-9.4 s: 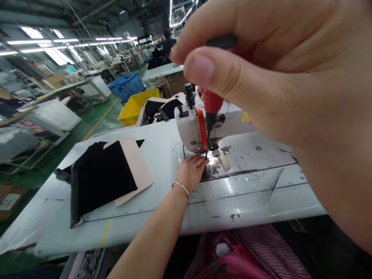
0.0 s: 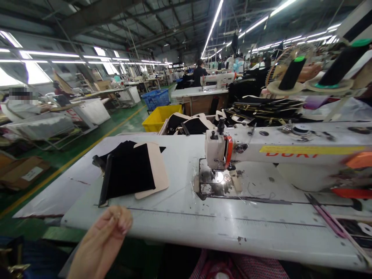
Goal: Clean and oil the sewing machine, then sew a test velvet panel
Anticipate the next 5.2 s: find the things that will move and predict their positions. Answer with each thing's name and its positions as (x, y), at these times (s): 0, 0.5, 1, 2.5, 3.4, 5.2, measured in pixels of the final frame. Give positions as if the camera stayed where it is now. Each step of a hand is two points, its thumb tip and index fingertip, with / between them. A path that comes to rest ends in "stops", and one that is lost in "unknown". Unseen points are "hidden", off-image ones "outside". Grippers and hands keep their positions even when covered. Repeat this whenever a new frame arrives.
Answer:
pink thread snips: (327, 216) (327, 216) (327, 216) (327, 216) (332, 212) (263, 187)
left hand: (118, 213)/(116, 223) (180, 225)/(178, 232) (212, 247)/(208, 251) (214, 184)/(220, 172) (218, 185)/(219, 188) (210, 172)/(212, 173)

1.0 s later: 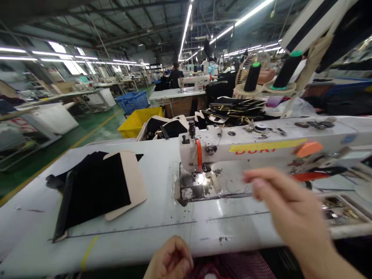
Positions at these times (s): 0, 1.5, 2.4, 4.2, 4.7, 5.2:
pink thread snips: (286, 199) (286, 199) (291, 194) (238, 182) stops
left hand: (192, 256)/(190, 261) (193, 188)/(198, 174) (198, 187)/(200, 190) (189, 175)/(191, 175) (190, 175)/(192, 176) (188, 176)/(187, 177)
right hand: (230, 192)/(225, 181) (197, 173)/(200, 181) (286, 197)/(284, 188) unknown

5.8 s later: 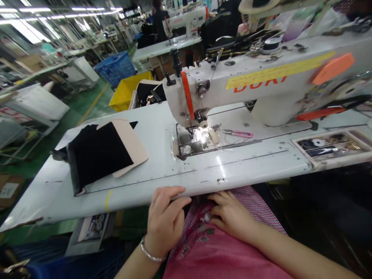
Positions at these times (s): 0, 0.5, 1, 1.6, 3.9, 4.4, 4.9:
white tissue: (206, 217) (212, 214) (192, 211) (214, 221) hidden (200, 136) (209, 137)
left hand: (178, 205)/(191, 202) (210, 219)/(211, 219) (181, 200)/(191, 203) (207, 204)/(207, 210) (190, 137)/(190, 139) (191, 138)/(190, 140) (182, 137)/(184, 134)
right hand: (211, 221)/(212, 219) (213, 222)/(207, 209) (209, 227)/(201, 221) (214, 204)/(216, 209) unknown

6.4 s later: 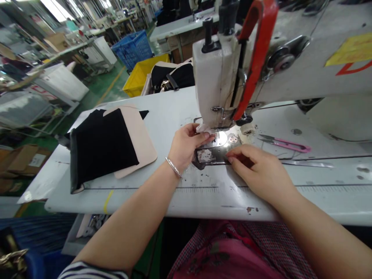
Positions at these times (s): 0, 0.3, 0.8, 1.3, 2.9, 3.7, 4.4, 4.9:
white tissue: (201, 128) (203, 128) hidden hidden (213, 159) (223, 143) (229, 134) (224, 135)
left hand: (211, 135)/(206, 130) (213, 131)/(206, 129) (214, 135)/(209, 134) (213, 134)/(217, 130) (217, 169)/(206, 163) (196, 138)/(202, 136) stops
right hand: (233, 160)/(228, 157) (232, 161)/(227, 159) (232, 163)/(226, 161) (232, 164)/(225, 162) (216, 176)/(218, 162) unknown

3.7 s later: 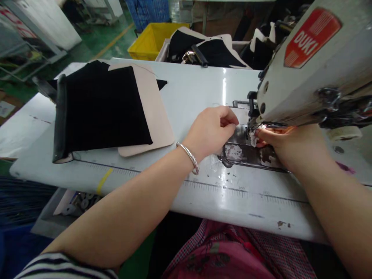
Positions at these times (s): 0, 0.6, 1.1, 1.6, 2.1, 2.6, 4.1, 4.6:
white tissue: (267, 144) (269, 134) (267, 134) (264, 140) (265, 133) (279, 142) (258, 136) (257, 137)

